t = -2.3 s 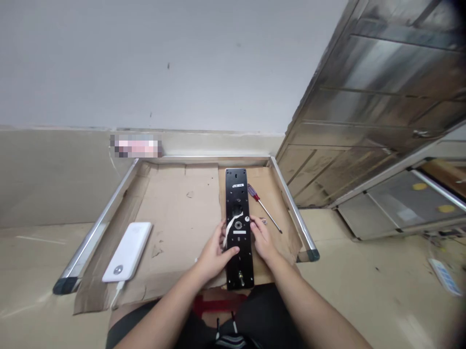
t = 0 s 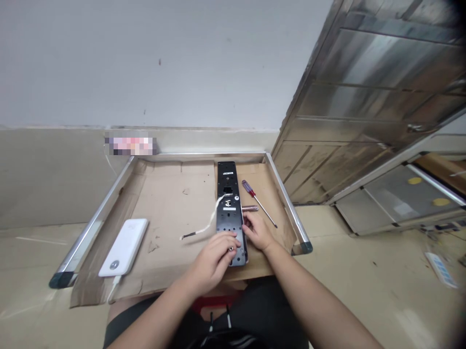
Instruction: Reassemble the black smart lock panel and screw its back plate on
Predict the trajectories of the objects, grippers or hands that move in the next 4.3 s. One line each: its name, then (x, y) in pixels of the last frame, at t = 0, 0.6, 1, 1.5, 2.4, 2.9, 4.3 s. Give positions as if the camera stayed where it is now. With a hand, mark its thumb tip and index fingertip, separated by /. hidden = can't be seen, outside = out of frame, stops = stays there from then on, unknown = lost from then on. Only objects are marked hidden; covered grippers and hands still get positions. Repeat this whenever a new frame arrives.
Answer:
black back plate: (229, 209) (224, 208) (210, 200) (160, 200) (168, 215) (172, 213) (172, 213)
left hand: (232, 253)/(239, 255) (229, 235)/(217, 250) (201, 241)/(188, 257) (163, 275)/(153, 293) (162, 245)/(157, 255) (175, 242)/(173, 246) (233, 185)/(233, 182)

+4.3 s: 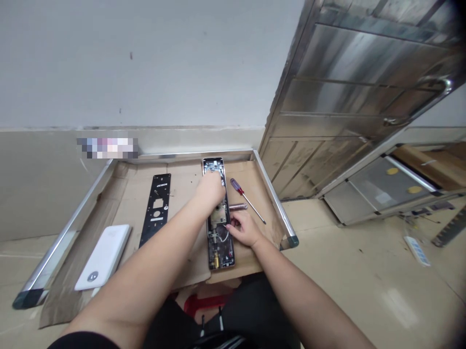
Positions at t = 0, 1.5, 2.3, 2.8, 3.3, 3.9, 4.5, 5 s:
right hand: (227, 227)/(232, 226) (227, 227)/(232, 226) (227, 227)/(231, 225) (229, 222)/(230, 220) (224, 182)/(220, 175) (222, 175)/(221, 176) (224, 176)/(224, 176) (225, 177)/(224, 176)

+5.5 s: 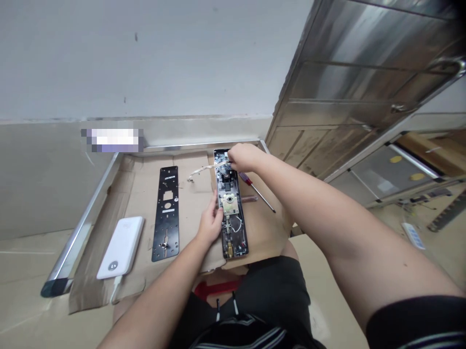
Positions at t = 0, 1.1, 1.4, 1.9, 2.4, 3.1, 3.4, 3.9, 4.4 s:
white cable with black ends: (204, 168) (178, 194) stops
square brass plate: (230, 205) (230, 205) (227, 202) (226, 202) (188, 202) (188, 205) (188, 205) (188, 205) (192, 201)
small metal spring ring: hidden hidden hidden hidden hidden (229, 199) (230, 200) (224, 202) (193, 202)
left hand: (222, 208)/(218, 191) (231, 205)/(227, 189) (222, 208)/(220, 193) (217, 204)/(217, 191) (219, 206)/(217, 194) (218, 205)/(217, 191) (219, 205)/(217, 191) (223, 210)/(224, 201) (197, 204)/(195, 202)
right hand: (234, 166)/(234, 164) (186, 231)/(184, 224) (224, 196)/(221, 190) (227, 197)/(225, 191) (188, 198)/(190, 194) (232, 199)/(230, 194) (232, 202)/(231, 199) (227, 207)/(226, 204) (254, 199)/(252, 198)

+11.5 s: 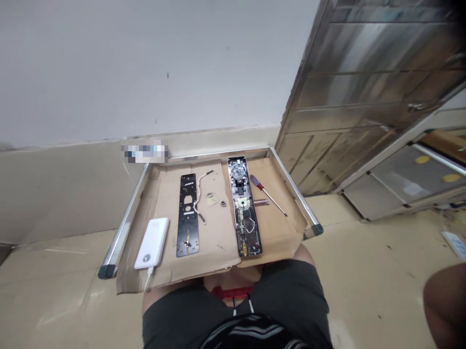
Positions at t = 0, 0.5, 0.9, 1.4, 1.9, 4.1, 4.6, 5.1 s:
small metal spring ring: (223, 204) (223, 204) (223, 204) (223, 204) (223, 191) (244, 203) stops

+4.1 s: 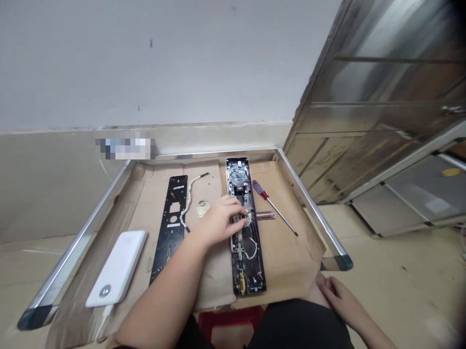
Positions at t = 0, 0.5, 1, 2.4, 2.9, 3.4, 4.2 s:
square brass plate: (203, 208) (204, 208) (204, 206) (245, 222) stops
left hand: (247, 220)/(248, 218) (204, 212)/(202, 203) (203, 206)/(205, 203) (243, 221)/(250, 214) (243, 226)/(250, 214) (194, 226)/(192, 211) (186, 219)/(182, 216)
right hand: (320, 281)/(331, 294) (308, 265)/(310, 263) (308, 264)/(311, 263) unknown

